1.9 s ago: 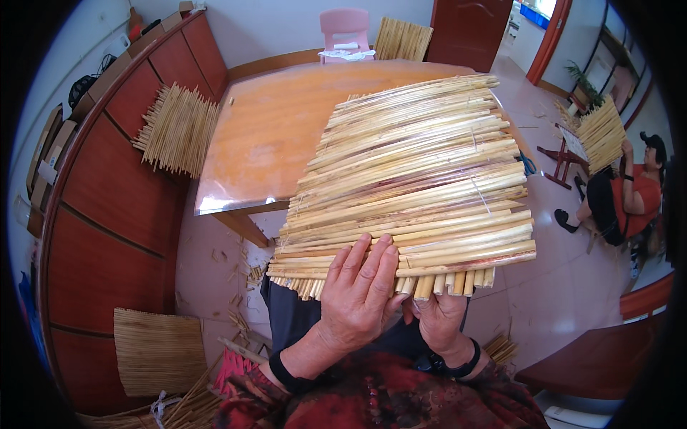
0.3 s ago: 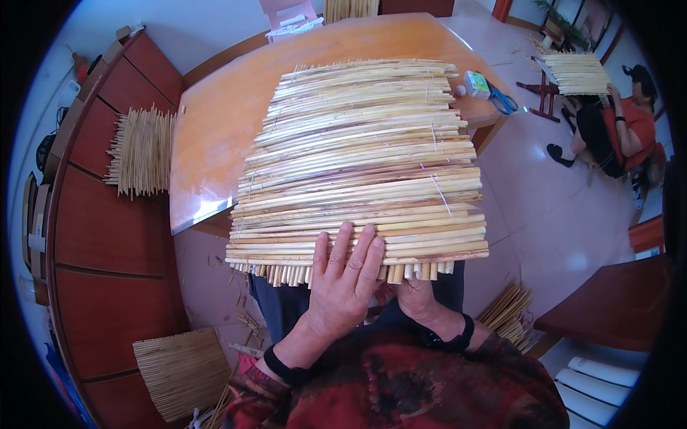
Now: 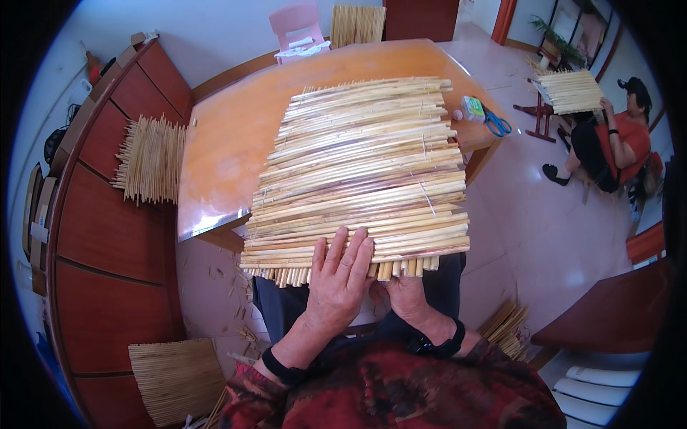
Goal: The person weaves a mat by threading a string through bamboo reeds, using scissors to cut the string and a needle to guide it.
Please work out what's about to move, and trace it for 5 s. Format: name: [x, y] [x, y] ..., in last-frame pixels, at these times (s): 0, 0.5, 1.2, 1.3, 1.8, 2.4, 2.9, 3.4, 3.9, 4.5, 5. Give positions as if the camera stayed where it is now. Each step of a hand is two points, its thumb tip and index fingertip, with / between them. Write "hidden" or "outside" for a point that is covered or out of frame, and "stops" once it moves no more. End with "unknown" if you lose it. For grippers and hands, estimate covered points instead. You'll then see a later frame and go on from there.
large bamboo reed mat: [360, 180] [355, 179] [323, 173] [323, 171] [321, 162] [315, 164] stops
orange-handled pliers: hidden [448, 137] [448, 137] [448, 137] [448, 137] [448, 137] [448, 137] [443, 132] [454, 146] [363, 265] [344, 294]
left hand: [363, 275]/[367, 242] [364, 281]/[365, 249] [299, 266]/[296, 249] [301, 265]/[297, 248] [310, 263]/[309, 249] [271, 272]/[263, 266] [281, 276]/[269, 273] [281, 276]/[272, 274] [289, 271]/[280, 269] [324, 285]/[322, 276] [338, 299]/[352, 297]
right hand: [379, 274]/[376, 260] [373, 282]/[372, 259] [411, 238]/[404, 230] [404, 232]/[398, 225] [388, 210]/[390, 201] [421, 233]/[421, 232] [427, 212]/[427, 209] [444, 136]/[449, 135] [457, 147]/[455, 150] [371, 256]/[371, 254] [349, 279]/[352, 274]

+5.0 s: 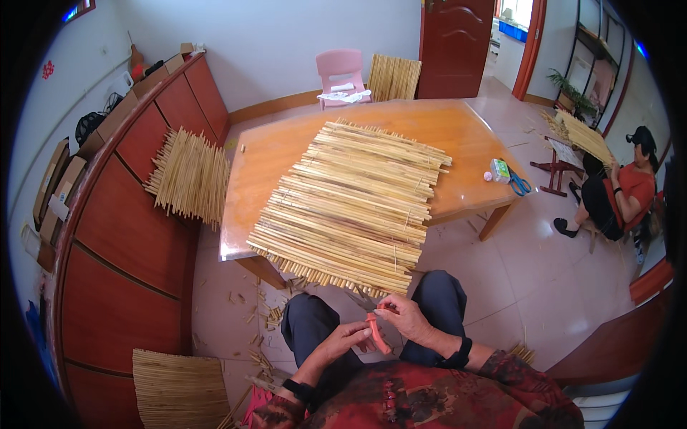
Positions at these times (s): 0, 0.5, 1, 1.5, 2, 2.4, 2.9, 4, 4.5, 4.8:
orange-handled pliers: [374, 325] [369, 319] [378, 314] [378, 311] [377, 313] [375, 311] [375, 305] [378, 299] [400, 308] [391, 306]
left hand: [366, 330]/[377, 330] [374, 324]/[381, 327] [383, 321]/[390, 324] [382, 319]/[390, 321] [381, 321]/[391, 320] [378, 319]/[387, 319] [366, 309]/[376, 314] [352, 276]/[355, 283] [348, 278]/[353, 287] [354, 279]/[359, 286]
right hand: [377, 313]/[380, 309] [378, 312]/[381, 306] [387, 313]/[390, 306] [386, 315]/[388, 305] [389, 313]/[389, 304] [383, 318]/[387, 302] [380, 327]/[388, 305] [384, 316]/[392, 304] [407, 323]/[411, 308] [398, 323]/[403, 307]

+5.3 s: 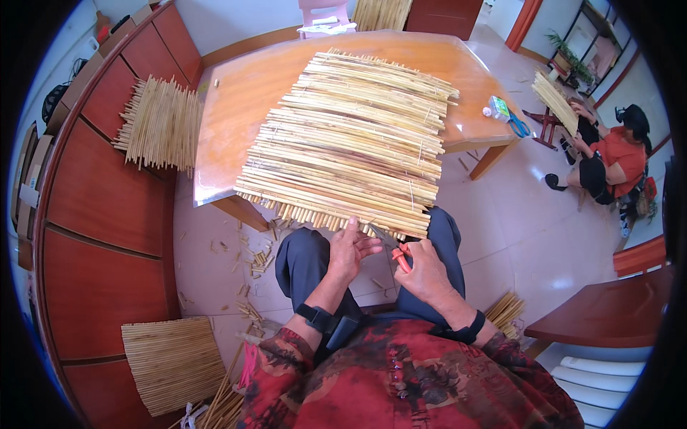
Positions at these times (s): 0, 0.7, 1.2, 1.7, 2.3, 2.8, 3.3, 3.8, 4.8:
orange-handled pliers: [394, 249] [392, 258] [390, 250] [390, 247] [398, 245] [471, 185] [465, 185] [469, 145] [477, 122]
needle with white string: hidden hidden hidden hidden [377, 223] [426, 180] [425, 178] [383, 204] [381, 248]
left hand: [354, 219]/[366, 229] [400, 264]/[406, 268] [395, 258]/[402, 263] [359, 237]/[366, 247] [363, 214]/[365, 217] [358, 224]/[370, 231] [403, 212]/[398, 200] [392, 220]/[396, 220] [410, 269]/[412, 257]
right hand: [404, 268]/[409, 250] [395, 282]/[404, 257] [391, 273]/[401, 253] [389, 267]/[404, 250] [398, 259]/[411, 244] [458, 213]/[466, 210] [468, 201]/[474, 199] [470, 149]/[478, 149] [414, 272]/[402, 261]

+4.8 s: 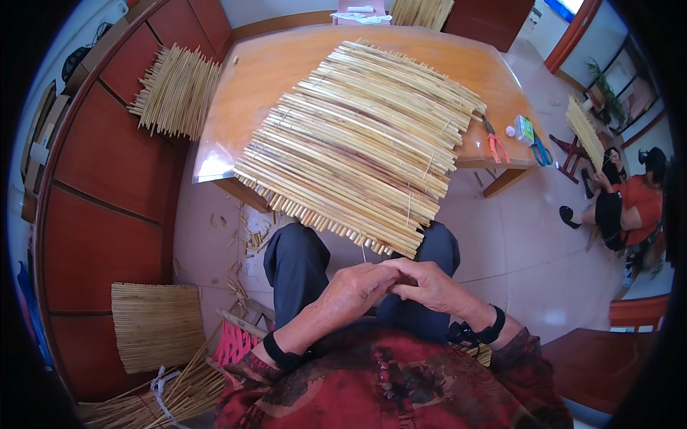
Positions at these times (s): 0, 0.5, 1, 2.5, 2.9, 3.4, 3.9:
large bamboo reed mat: [360, 145] [360, 145] [353, 146] [318, 145] [322, 137] [426, 64] [477, 56]
needle with white string: [365, 257] [407, 263] [409, 231] [433, 233] [438, 311] [437, 324] [462, 344]
left hand: [390, 286]/[395, 274] [358, 259]/[357, 247] [376, 231]/[377, 223] [352, 277]/[341, 253] [360, 331]/[348, 308] [420, 346]/[380, 308] [432, 326]/[409, 276]
right hand: [394, 289]/[384, 274] [442, 274]/[442, 269] [466, 238]/[468, 235] [548, 196]/[543, 193] [520, 232]/[500, 224] [502, 259]/[502, 247] [495, 318]/[512, 327]

